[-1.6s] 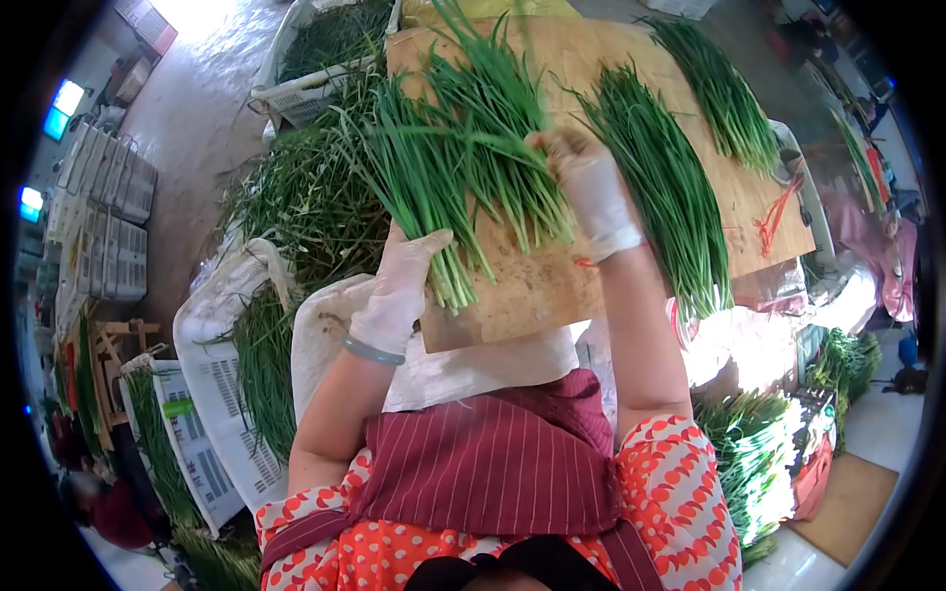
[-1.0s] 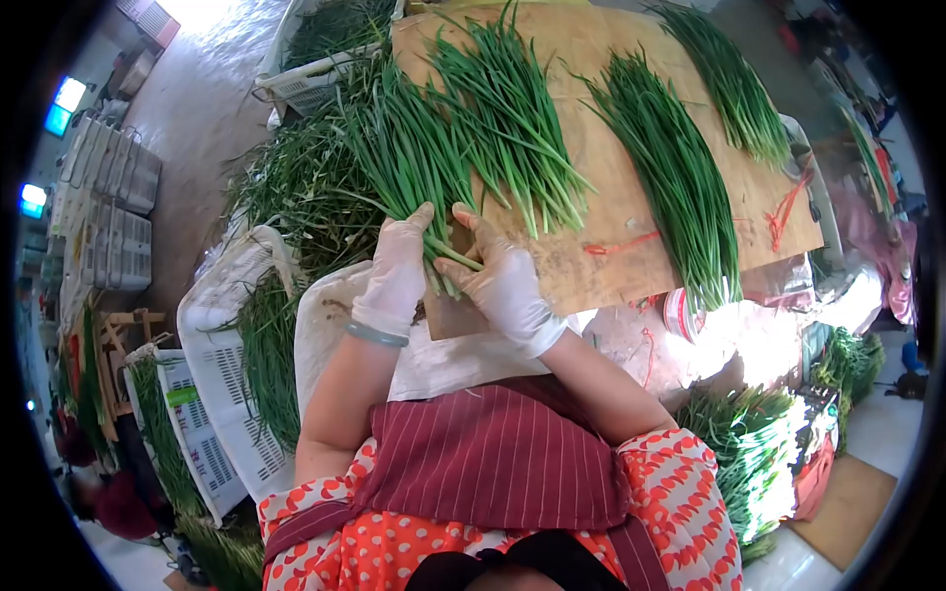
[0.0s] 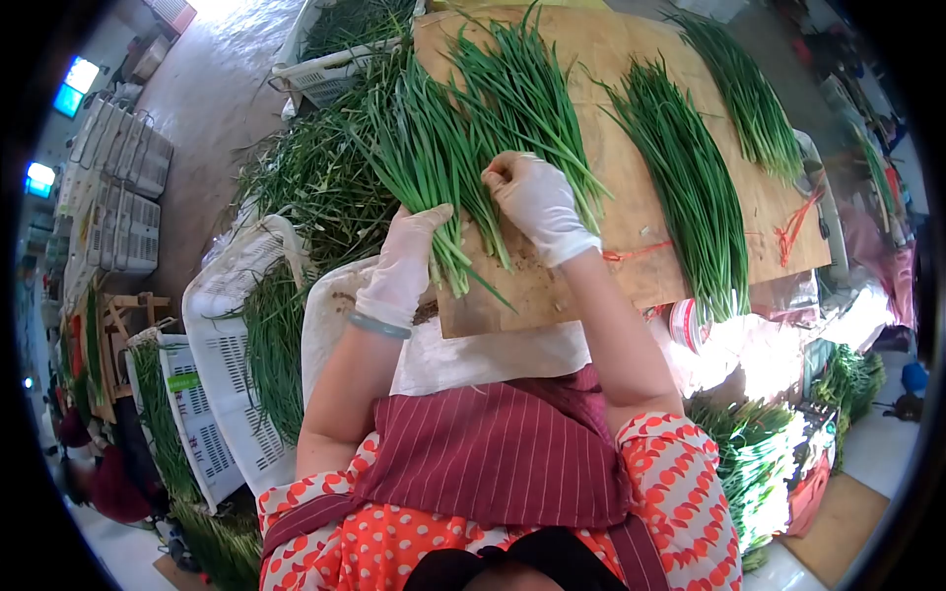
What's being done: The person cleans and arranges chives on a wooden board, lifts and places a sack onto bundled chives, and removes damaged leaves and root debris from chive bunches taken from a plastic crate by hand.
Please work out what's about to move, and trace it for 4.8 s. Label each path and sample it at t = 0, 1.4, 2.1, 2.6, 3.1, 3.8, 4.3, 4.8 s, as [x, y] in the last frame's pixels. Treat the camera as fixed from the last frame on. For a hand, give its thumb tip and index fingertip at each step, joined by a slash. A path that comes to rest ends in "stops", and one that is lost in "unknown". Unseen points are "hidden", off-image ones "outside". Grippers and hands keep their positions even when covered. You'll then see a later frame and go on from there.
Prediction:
right hand: [492, 174]/[496, 174] [499, 297]/[496, 299] [492, 231]/[500, 223] [482, 225]/[493, 225] [497, 221]/[503, 225] [452, 315]/[441, 297] [477, 324]/[499, 316] [388, 58]/[365, 61]

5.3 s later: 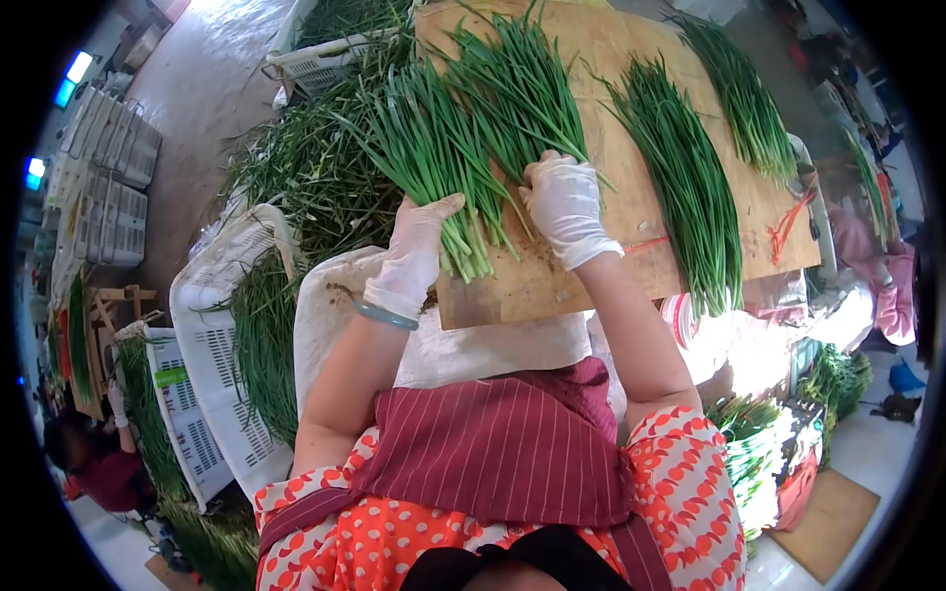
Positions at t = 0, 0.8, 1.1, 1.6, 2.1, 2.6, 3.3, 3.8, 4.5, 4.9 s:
large bunch of green chives: [429, 160] [436, 161] [437, 162] [436, 157] [439, 157] [439, 159] [441, 157] [444, 156] [431, 148] [380, 151]
smaller loose bunch of green chives: [525, 106] [528, 119] [528, 119] [533, 100] [559, 99] [563, 88] [563, 88] [563, 88] [476, 136] hidden
left hand: [456, 195]/[447, 183] [454, 195]/[449, 185] [457, 195]/[454, 180] [456, 197]/[447, 184] [457, 193]/[446, 184] [456, 196]/[448, 180] [457, 192]/[446, 181] [460, 192]/[448, 178] [453, 193]/[442, 182] [388, 178]/[400, 180]
right hand: [523, 193]/[536, 173] [501, 258]/[494, 248] [509, 258]/[505, 236] [565, 180]/[590, 132] [582, 137]/[603, 100] [511, 184]/[497, 167] [500, 100]/[501, 93] [429, 16]/[420, 6] [505, 182]/[556, 118] [397, 181]/[413, 152]

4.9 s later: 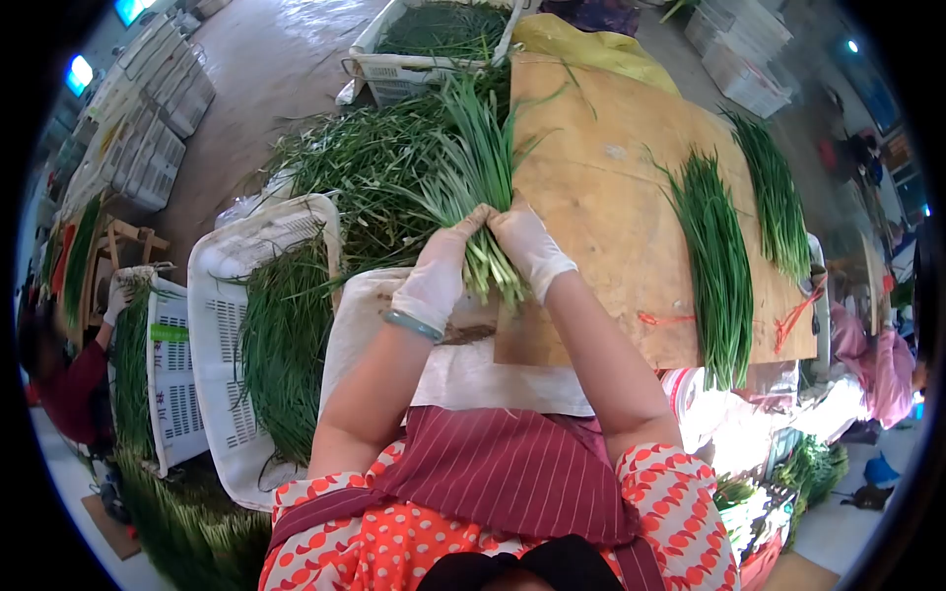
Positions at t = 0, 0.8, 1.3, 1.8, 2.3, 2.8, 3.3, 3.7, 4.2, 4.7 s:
large bunch of green chives: [476, 185] [460, 148] [633, 123] [647, 135] [569, 195] [574, 194] [575, 202] [569, 206] [575, 210] [583, 213]
left hand: [483, 212]/[488, 217] [475, 187]/[465, 168] [626, 190]/[618, 143] [606, 198]/[603, 157] [573, 214]/[568, 215] [571, 214]/[568, 215] [566, 213]/[559, 207] [558, 210]/[559, 213] [561, 211]/[558, 215] [580, 213]/[549, 203]
right hand: [485, 217]/[500, 193] [490, 166]/[478, 171] [629, 180]/[640, 143] [618, 195]/[633, 167] [578, 209]/[605, 202] [558, 255]/[571, 247] [547, 357]/[555, 354] [641, 221]/[644, 202] [633, 269]/[622, 260] [651, 259]/[656, 255]

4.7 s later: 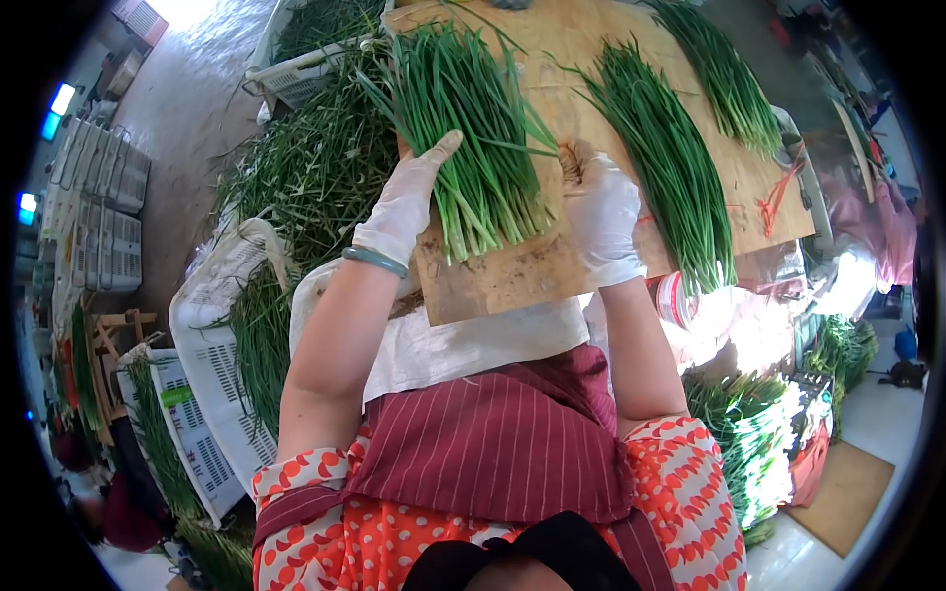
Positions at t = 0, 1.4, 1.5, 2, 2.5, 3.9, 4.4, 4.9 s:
large bunch of green chives: [473, 140] [464, 139] [465, 146] [463, 142] [463, 140] [467, 144] [458, 138] [452, 127]
left hand: [463, 143]/[437, 144] [457, 147]/[447, 134] [443, 148]/[446, 149] [433, 142]/[444, 147] [448, 140]/[456, 141] [442, 146]/[437, 141] [438, 145]/[442, 144] [427, 142]/[445, 134]
right hand: [562, 163]/[570, 158] [533, 208]/[529, 196] [502, 117]/[490, 94] [493, 203]/[498, 198] [472, 224]/[479, 206] [629, 28]/[583, 28] [461, 185]/[480, 184] [424, 205]/[428, 196]

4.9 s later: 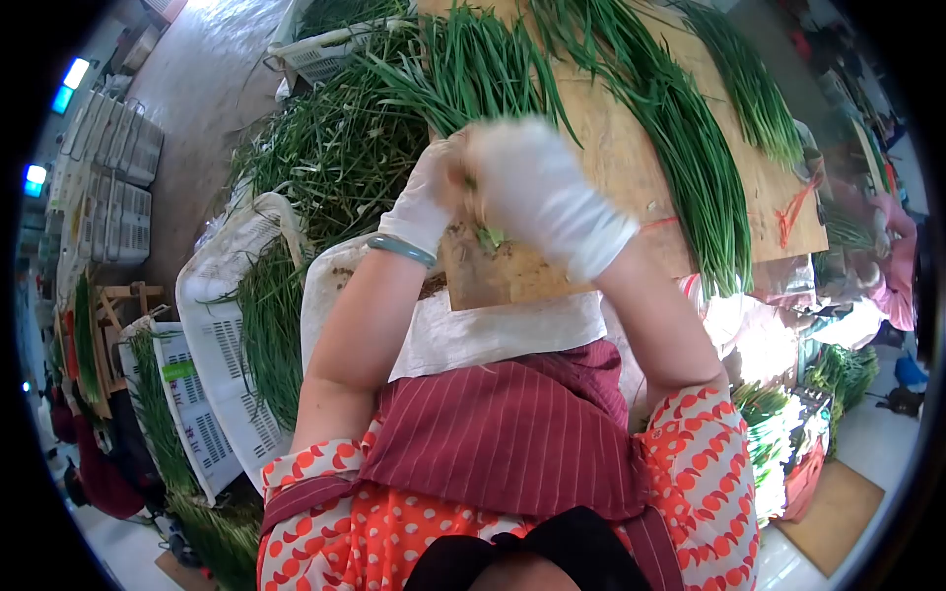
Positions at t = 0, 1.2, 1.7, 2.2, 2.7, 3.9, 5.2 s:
large bunch of green chives: [488, 111] [489, 111] [489, 109] [500, 127] [496, 109] [491, 135] [420, 139]
left hand: [461, 124]/[479, 117] [471, 113]/[482, 124] [422, 120]/[466, 114] [477, 144]/[466, 122] [508, 145]/[481, 118] [458, 149]/[460, 150] [442, 158]/[451, 156]
right hand: [462, 185]/[467, 176] [502, 188]/[502, 180] [507, 175]/[511, 174] [487, 331]/[482, 323] [501, 200]/[505, 173] [556, 209]/[564, 198] [433, 240]/[475, 141]

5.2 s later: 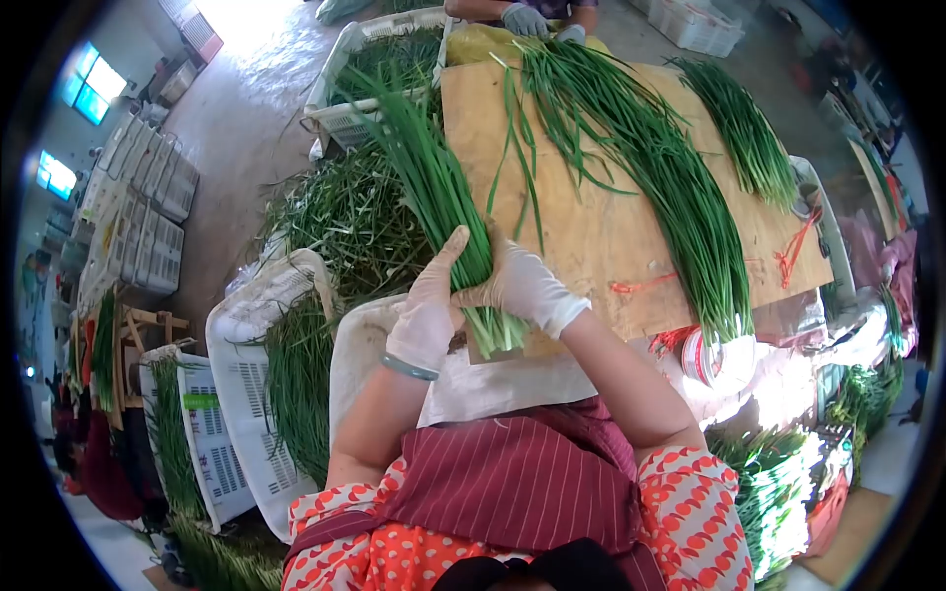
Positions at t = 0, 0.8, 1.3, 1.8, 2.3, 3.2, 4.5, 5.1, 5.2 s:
large bunch of green chives: [443, 214] [391, 120] [534, 171] [652, 212] [659, 214] [654, 199] stops
left hand: [462, 231]/[471, 229] [477, 198]/[480, 175] [616, 240]/[634, 228] [689, 254]/[677, 257] [668, 252]/[666, 250] [561, 375]/[555, 360] [438, 387]/[433, 361] [809, 341]/[824, 327] [807, 340]/[821, 328]
right hand: [454, 301]/[490, 216] [478, 234]/[493, 162] [614, 333]/[654, 248] [692, 316]/[722, 267] [695, 300]/[726, 256] [698, 306]/[727, 266] [694, 304]/[731, 257] [803, 370]/[819, 357] [803, 382]/[812, 376]

